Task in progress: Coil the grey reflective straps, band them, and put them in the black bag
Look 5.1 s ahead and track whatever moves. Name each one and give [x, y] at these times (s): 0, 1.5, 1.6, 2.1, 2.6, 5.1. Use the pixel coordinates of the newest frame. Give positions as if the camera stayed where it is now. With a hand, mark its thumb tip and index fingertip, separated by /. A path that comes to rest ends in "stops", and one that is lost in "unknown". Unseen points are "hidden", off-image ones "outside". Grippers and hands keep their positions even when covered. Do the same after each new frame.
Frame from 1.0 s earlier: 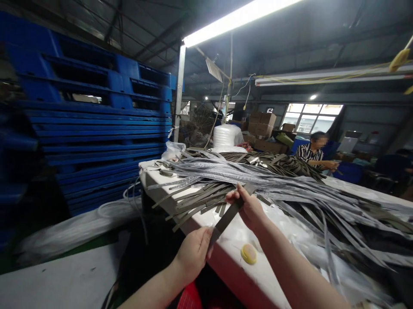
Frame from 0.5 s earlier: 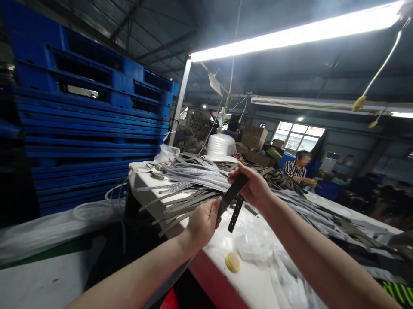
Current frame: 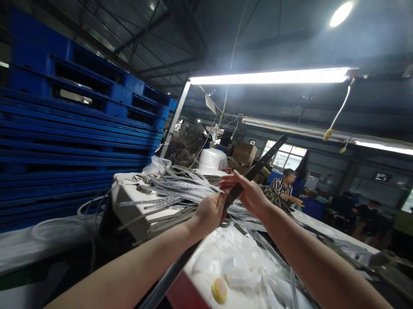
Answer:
olive straps in a clear sleeve: [231, 197] [216, 212] [216, 214] [209, 223] [206, 230] [206, 171]
left hand: [229, 191]/[226, 210] [246, 162]/[249, 178] [245, 162]/[247, 179] [242, 160]/[241, 178] [233, 182]/[240, 202] [157, 147]/[151, 149]
right hand: [236, 170]/[224, 179] [260, 140]/[252, 148] [259, 140]/[250, 150] [238, 157]/[232, 158] [249, 155]/[244, 161] [280, 188]/[285, 189]

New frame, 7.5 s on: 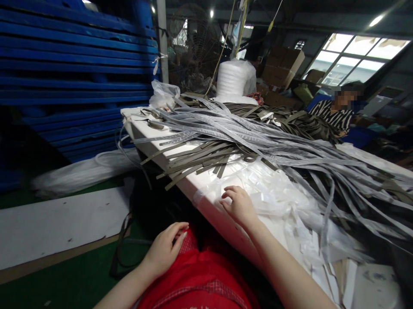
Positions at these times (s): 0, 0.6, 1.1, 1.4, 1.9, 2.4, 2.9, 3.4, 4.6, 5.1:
long clear plastic sleeve: [219, 191] [222, 183] [213, 222] [161, 244] [138, 281] [160, 279] [181, 250] [188, 224] [192, 245] [188, 235]
left hand: [184, 234]/[190, 228] [195, 219]/[198, 205] [193, 204]/[187, 213] [119, 240]/[123, 240] [54, 307]/outside [150, 254]/[156, 253] [167, 255]/[158, 270] [190, 231]/[190, 240] [191, 254]/[196, 265] [188, 241]/[199, 243]
right hand: [222, 201]/[223, 200] [234, 191]/[236, 196] [249, 258]/[241, 236] [235, 252]/[242, 256] [245, 259]/[244, 270] [197, 254]/[186, 248] [213, 236]/[206, 229] [202, 224]/[200, 213] [195, 237]/[195, 236] [197, 236]/[195, 233]

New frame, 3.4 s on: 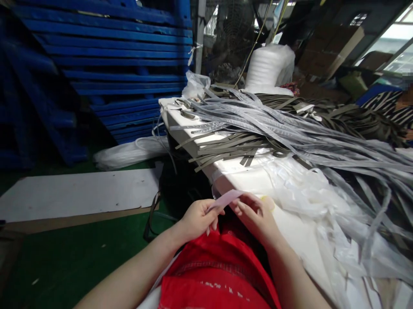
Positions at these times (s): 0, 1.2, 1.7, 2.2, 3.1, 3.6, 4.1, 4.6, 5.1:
long clear plastic sleeve: [223, 201] [227, 219] [223, 210] [212, 212] hidden hidden [208, 189] [223, 217] [202, 213]
pair of olive straps: hidden hidden hidden hidden [248, 151] [237, 150] [234, 172] [263, 175] [257, 168]
left hand: [225, 207]/[223, 216] [228, 225]/[229, 236] [224, 214]/[232, 219] [210, 197]/[221, 205] unknown
right hand: [237, 203]/[233, 194] [230, 212]/[230, 212] [233, 211]/[230, 209] [231, 207]/[238, 211] [255, 145]/[254, 146] [245, 149]/[242, 146] [234, 170]/[235, 171] [234, 199]/[232, 197] [247, 184]/[247, 180]

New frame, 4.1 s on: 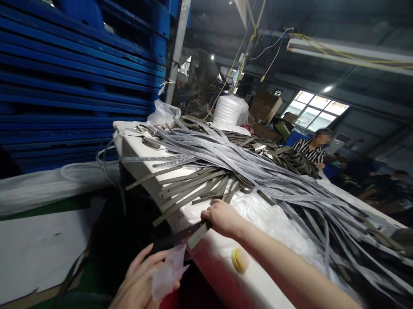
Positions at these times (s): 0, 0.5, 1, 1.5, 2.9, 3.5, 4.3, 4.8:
long clear plastic sleeve: [169, 270] outside outside outside outside outside outside outside
pair of olive straps: [205, 225] [239, 230] [231, 219] [239, 212] [244, 251] [258, 252] [256, 247] [248, 240]
left hand: [167, 298]/[178, 287] outside outside outside outside outside outside outside
right hand: [206, 222]/[207, 222] [207, 274]/[203, 270] [221, 243]/[221, 235] [252, 246]/[248, 240] [221, 259]/[212, 255] [246, 252]/[238, 248] [236, 252]/[226, 251] [227, 248]/[220, 250]

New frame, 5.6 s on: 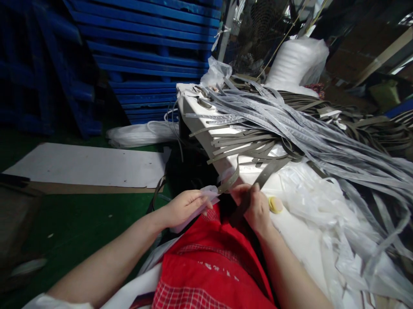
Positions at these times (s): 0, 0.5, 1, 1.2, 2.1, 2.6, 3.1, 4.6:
long clear plastic sleeve: [200, 204] [205, 214] [206, 214] [205, 214] [210, 218] [206, 227] [205, 226] [225, 212]
pair of olive straps: [265, 173] [284, 186] [287, 184] [289, 185] [297, 187] [262, 183] [259, 186] [262, 191]
left hand: [209, 200]/[212, 210] [215, 207]/[216, 222] [215, 208]/[219, 222] [215, 207]/[218, 221] [220, 212]/[223, 224] [221, 215]/[225, 230] [220, 215]/[220, 231] [233, 204]/[231, 220]
right hand: [255, 187]/[234, 195] [261, 183]/[247, 186] [266, 180]/[250, 186] [270, 180]/[253, 187] [272, 184]/[257, 189] [239, 189]/[227, 195] [229, 196]/[231, 203] [247, 188]/[235, 195]

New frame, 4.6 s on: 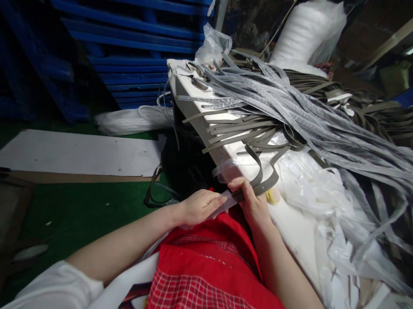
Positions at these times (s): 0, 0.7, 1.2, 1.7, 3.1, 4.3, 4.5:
long clear plastic sleeve: [219, 207] [216, 194] [215, 194] [214, 194] [214, 206] [217, 208] [217, 208]
pair of olive straps: [261, 185] [260, 168] [282, 199] [265, 168] [251, 177] [271, 189] [274, 178]
left hand: [228, 199]/[226, 214] [218, 186]/[211, 201] unknown
right hand: [244, 182]/[231, 188] [252, 160]/[243, 180] [245, 222]/[214, 230] [252, 169]/[220, 172] [237, 183]/[202, 184] [286, 162]/[265, 189] [278, 170]/[240, 190]

